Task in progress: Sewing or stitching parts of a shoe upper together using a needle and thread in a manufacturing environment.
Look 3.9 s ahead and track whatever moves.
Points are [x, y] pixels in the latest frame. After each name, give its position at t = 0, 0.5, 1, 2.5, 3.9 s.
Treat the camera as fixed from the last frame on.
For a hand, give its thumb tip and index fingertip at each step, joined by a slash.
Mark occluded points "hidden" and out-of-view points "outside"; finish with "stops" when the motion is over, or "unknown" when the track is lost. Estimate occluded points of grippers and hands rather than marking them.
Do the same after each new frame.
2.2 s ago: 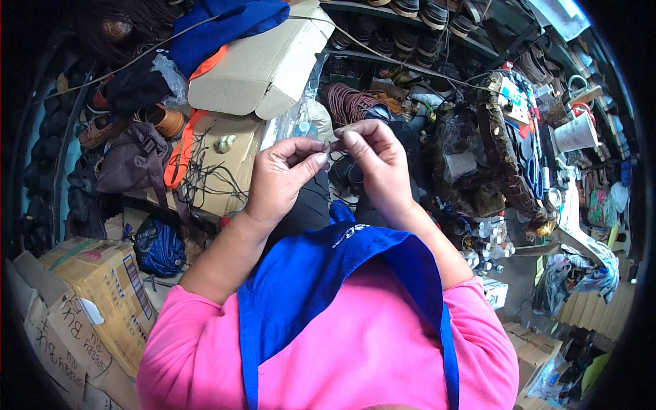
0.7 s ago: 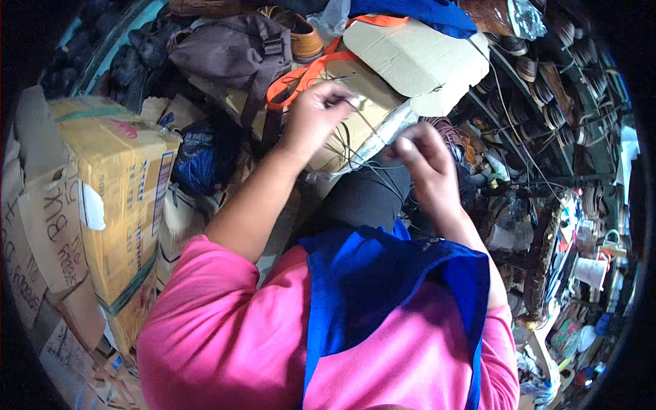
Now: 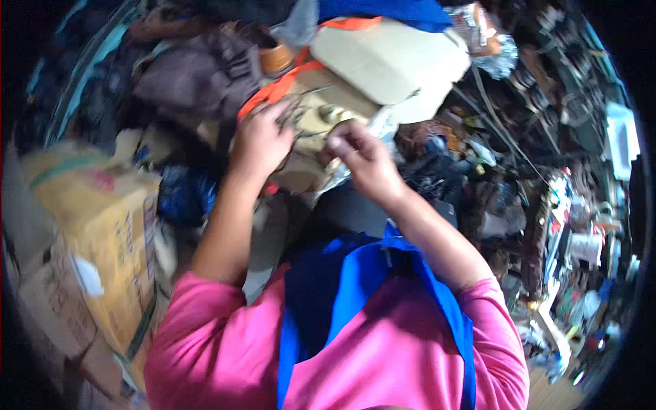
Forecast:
long black thread: [305, 131] [313, 142] [336, 143] [302, 152] [383, 186]
left hand: [284, 125]/[287, 103] [290, 115]/[293, 104] [305, 102]/[308, 94] [226, 124]/[228, 118] [380, 154]/[382, 151]
right hand: [329, 144]/[329, 144] [334, 146]/[333, 146] [365, 163]/[364, 163] [472, 158]/[463, 147] [434, 151]/[432, 137]

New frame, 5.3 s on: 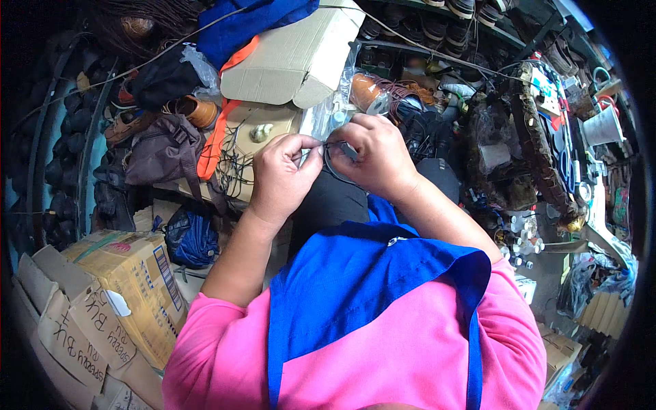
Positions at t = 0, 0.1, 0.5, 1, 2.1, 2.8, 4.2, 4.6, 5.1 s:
long black thread: [330, 166] [329, 167] [329, 167] [333, 170] [333, 172] [332, 171] [310, 173] [319, 169] [347, 184]
left hand: [315, 151]/[315, 146] [315, 150]/[314, 146] [315, 149]/[315, 144] [319, 148]/[318, 143] [322, 150]/[321, 146] [324, 147]/[325, 145] [269, 229]/[265, 222] [259, 227]/[260, 216] [364, 138]/[361, 116]
right hand: [339, 153]/[337, 141] [338, 148]/[337, 135] [342, 150]/[337, 136] [344, 154]/[342, 144] [344, 138]/[342, 132] [342, 152]/[334, 141] [360, 112]/[354, 105] [359, 113]/[355, 110] [378, 94]/[380, 99]

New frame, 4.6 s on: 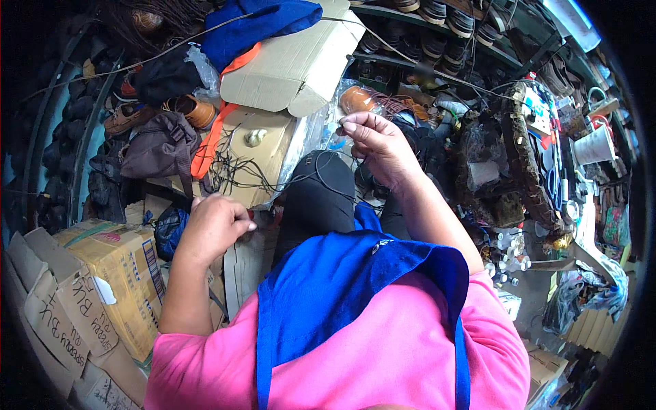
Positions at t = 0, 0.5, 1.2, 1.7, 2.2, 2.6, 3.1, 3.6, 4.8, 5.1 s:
long black thread: [308, 176] [333, 192] [339, 193] [345, 177] [343, 177] [342, 177] [342, 178] [339, 182] stops
metal sewing needle: [343, 123] [351, 124] [366, 116] [378, 126] [349, 136] [344, 141] [343, 142] [342, 149] [344, 155] [340, 158]
left hand: [246, 229]/[248, 218] [351, 149]/[351, 128] [349, 156]/[362, 158] [325, 147]/[337, 146] [325, 147]/[334, 145] [323, 147]/[331, 147] [327, 145]/[331, 144] [329, 148]/[334, 152] [322, 154]/[326, 151] [329, 163]/[330, 160]
right hand: [349, 124]/[346, 121] [368, 107]/[369, 112] [385, 95]/[386, 103] [399, 121]/[397, 117] [372, 129]/[375, 129] [370, 131]/[372, 131] [363, 137]/[370, 137] [349, 168]/[351, 163] [350, 158]/[357, 156] [343, 165]/[353, 162]

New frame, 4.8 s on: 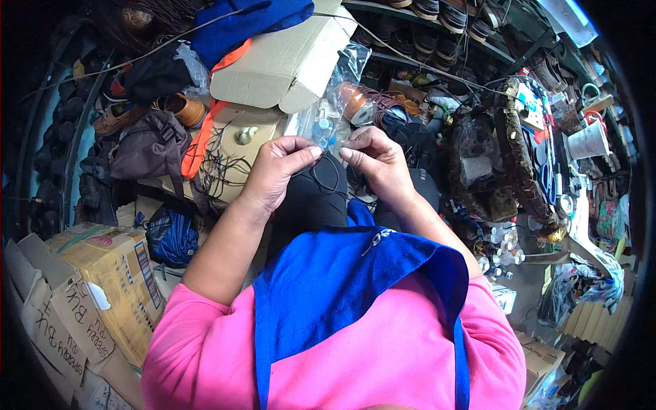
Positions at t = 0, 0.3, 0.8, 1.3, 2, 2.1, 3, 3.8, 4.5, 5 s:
long black thread: [326, 176] [330, 179] [332, 178] [337, 183] [326, 183] [326, 183] [326, 184] [326, 184] [335, 189] [329, 184]
metal sewing needle: [336, 152] [333, 155] [335, 145] [339, 143] [336, 148] [336, 147] [337, 146] [337, 146] [343, 129] [347, 141]
left hand: [315, 151]/[318, 148] [321, 160]/[323, 156] [324, 160]/[325, 155] [332, 170]/[330, 151] [329, 143]/[326, 141] [329, 143]/[326, 141] [323, 134]/[326, 137] [324, 137]/[327, 138] [357, 158]/[360, 148] [339, 147]/[343, 138]
right hand: [342, 154]/[350, 152] [336, 162]/[346, 158] [341, 167]/[336, 152] [347, 140]/[338, 136] [335, 159]/[337, 154] [336, 157]/[337, 153] [344, 150]/[344, 149] [346, 150]/[344, 149] [356, 135]/[351, 131] [356, 143]/[355, 143]

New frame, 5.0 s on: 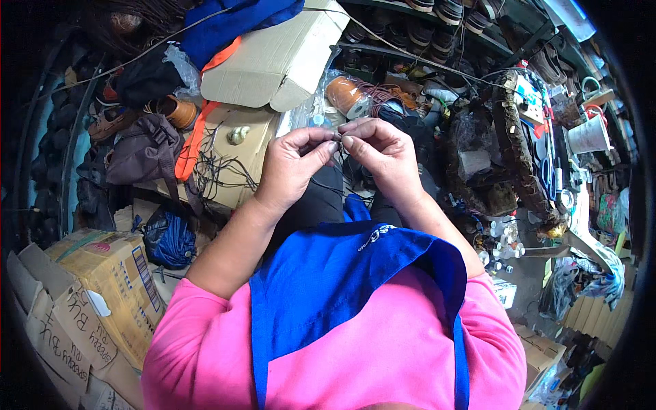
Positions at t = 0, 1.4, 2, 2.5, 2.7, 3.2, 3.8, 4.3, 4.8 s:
metal sewing needle: [339, 139] [338, 152] [336, 143] [336, 136] [334, 137] [333, 137] [322, 141] [329, 145] [327, 145]
left hand: [331, 145]/[336, 137] [330, 149]/[330, 141] [331, 152]/[328, 139] [321, 145]/[325, 133] [323, 141]/[327, 133] [322, 142]/[324, 135] [318, 136]/[318, 134] [319, 136]/[323, 130] [320, 138]/[324, 130]
right hand: [348, 142]/[347, 141] [342, 143]/[343, 143] [343, 143]/[344, 142] [342, 139]/[341, 140] [342, 139]/[341, 140] [340, 140]/[339, 141] [340, 141]/[338, 125] [331, 142]/[327, 142] [328, 144]/[325, 143]

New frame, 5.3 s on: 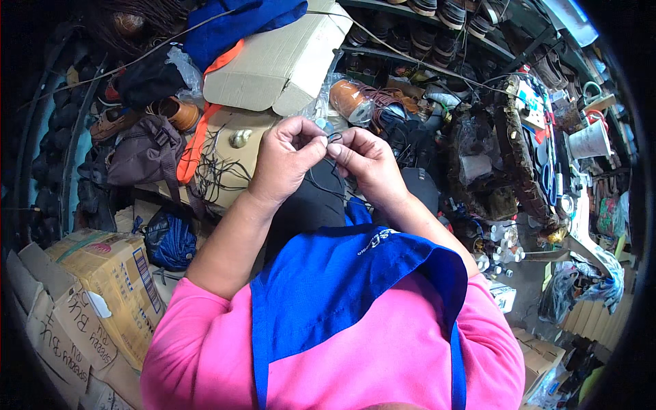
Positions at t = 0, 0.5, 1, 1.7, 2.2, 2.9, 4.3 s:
long black thread: [322, 182] [320, 184] [320, 188] [329, 211] [376, 229] [404, 278] [485, 260]
metal sewing needle: [329, 148] [330, 152] [340, 160] [348, 179] [396, 192] [446, 223] hidden
left hand: [323, 142]/[324, 137] [319, 139]/[321, 135] [316, 136]/[316, 136] [338, 176]/[345, 166] [386, 192]/[387, 191] [433, 227]/[421, 231] [474, 251]/[471, 247]
right hand: [332, 147]/[329, 148] [336, 156]/[330, 149] [353, 162]/[347, 164] [353, 184]/[348, 185] [394, 206]/[398, 201] [460, 234]/[462, 250] [585, 261]/[577, 263]

